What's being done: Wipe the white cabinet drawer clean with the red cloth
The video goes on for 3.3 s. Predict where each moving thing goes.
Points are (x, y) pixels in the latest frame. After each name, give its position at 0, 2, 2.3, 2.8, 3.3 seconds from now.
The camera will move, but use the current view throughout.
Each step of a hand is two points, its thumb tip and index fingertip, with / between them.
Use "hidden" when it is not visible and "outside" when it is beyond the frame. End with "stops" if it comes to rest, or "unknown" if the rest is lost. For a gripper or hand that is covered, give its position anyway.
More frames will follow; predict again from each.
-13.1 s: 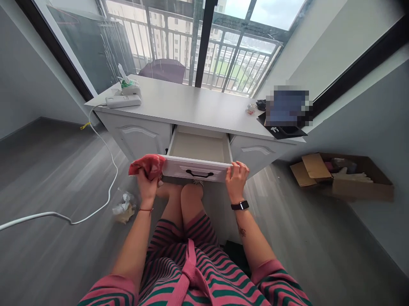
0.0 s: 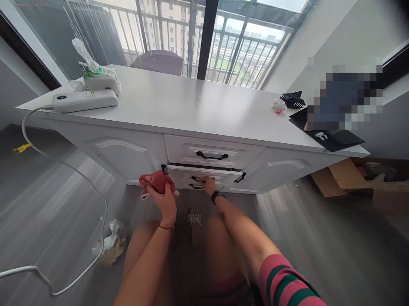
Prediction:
red cloth: (157, 182) outside outside outside hidden
white drawer with black handle: (203, 178) (214, 209) stops
left hand: (167, 183)/(158, 181) outside outside outside unknown
right hand: (200, 182)/(199, 181) outside outside outside outside

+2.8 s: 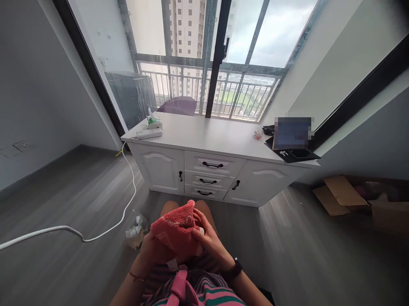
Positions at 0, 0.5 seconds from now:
red cloth: (178, 231) (185, 238)
right hand: (193, 230)/(191, 211) (198, 227)/(190, 221)

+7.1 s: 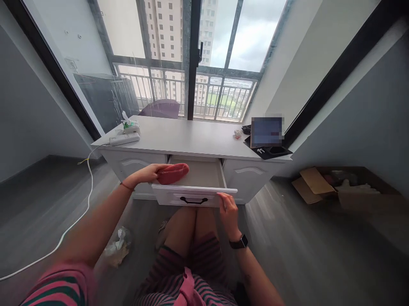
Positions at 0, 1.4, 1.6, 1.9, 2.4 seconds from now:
red cloth: hidden (203, 208) (189, 203) (160, 195) (218, 197)
right hand: (220, 199)/(215, 194) (232, 193)/(224, 187) (229, 192)/(224, 187) (228, 191)/(224, 188) (232, 193)/(225, 188)

